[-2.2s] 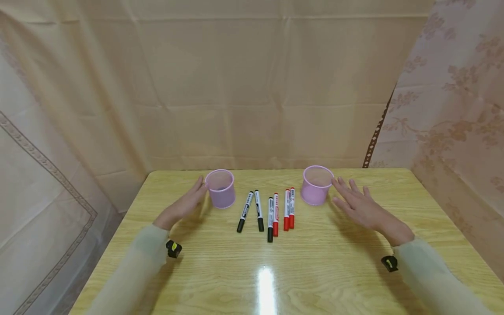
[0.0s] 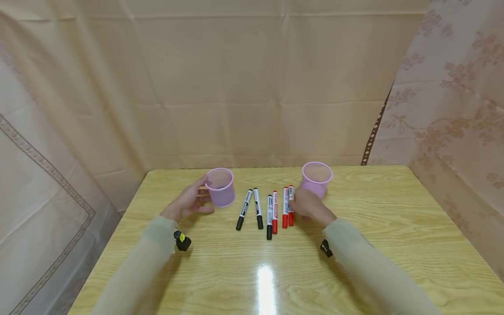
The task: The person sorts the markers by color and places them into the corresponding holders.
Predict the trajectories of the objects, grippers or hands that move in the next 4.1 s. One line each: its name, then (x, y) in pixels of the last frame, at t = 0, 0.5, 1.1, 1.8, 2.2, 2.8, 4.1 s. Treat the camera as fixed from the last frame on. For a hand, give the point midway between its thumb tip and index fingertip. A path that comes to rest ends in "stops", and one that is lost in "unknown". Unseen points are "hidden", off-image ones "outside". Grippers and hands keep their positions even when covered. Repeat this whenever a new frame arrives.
red-capped white marker: (291, 206) (297, 208) (296, 205) (290, 202) (287, 199) (280, 197) (248, 185)
right hand: (296, 207) (297, 209) (290, 196) (284, 190) (282, 185) (274, 183) (247, 169)

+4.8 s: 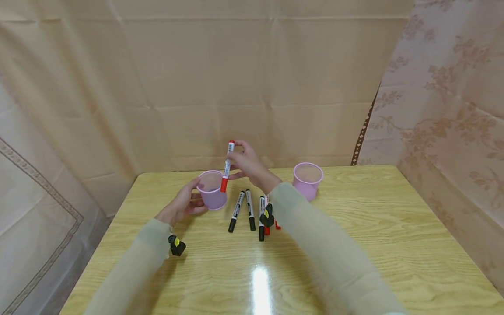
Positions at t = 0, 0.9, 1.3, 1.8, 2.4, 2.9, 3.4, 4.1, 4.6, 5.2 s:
red-capped white marker: hidden (216, 165) (214, 171) (212, 177) (209, 181) (210, 180) (210, 183) stops

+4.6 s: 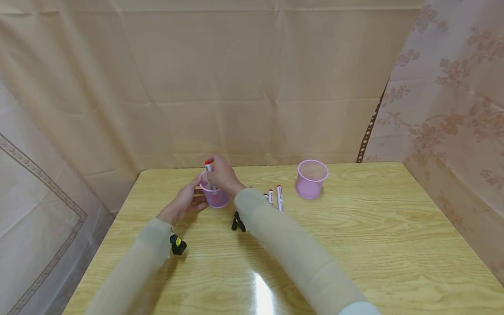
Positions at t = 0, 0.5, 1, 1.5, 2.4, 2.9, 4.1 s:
right hand: (209, 168) (209, 170) (210, 167) (209, 168) (219, 162) (231, 162) (284, 199)

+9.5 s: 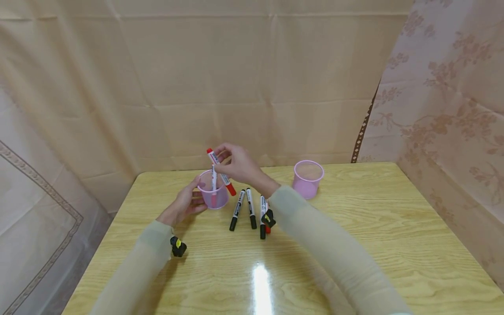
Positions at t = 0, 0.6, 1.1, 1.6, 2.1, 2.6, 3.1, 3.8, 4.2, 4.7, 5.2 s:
red-capped white marker: (222, 172) (211, 166) (213, 169) (212, 173) (213, 175) (212, 177) (211, 179) stops
right hand: (214, 162) (206, 158) (208, 161) (208, 164) (208, 164) (206, 164) (204, 167) (204, 171) stops

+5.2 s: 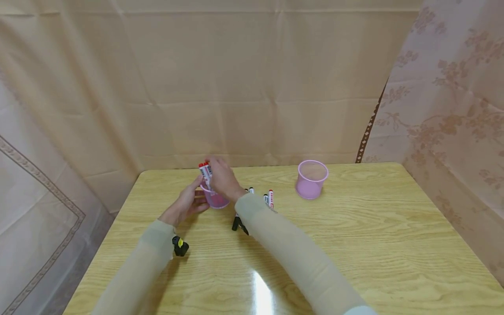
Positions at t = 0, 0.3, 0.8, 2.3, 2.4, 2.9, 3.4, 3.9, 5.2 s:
red-capped white marker: (271, 200) (271, 200) (271, 200) (271, 200) (271, 200) (275, 214) (283, 213) (282, 210) (268, 196)
right hand: (211, 170) (210, 169) (212, 166) (276, 199) (276, 199) (276, 202) (275, 203) (272, 200) (255, 183)

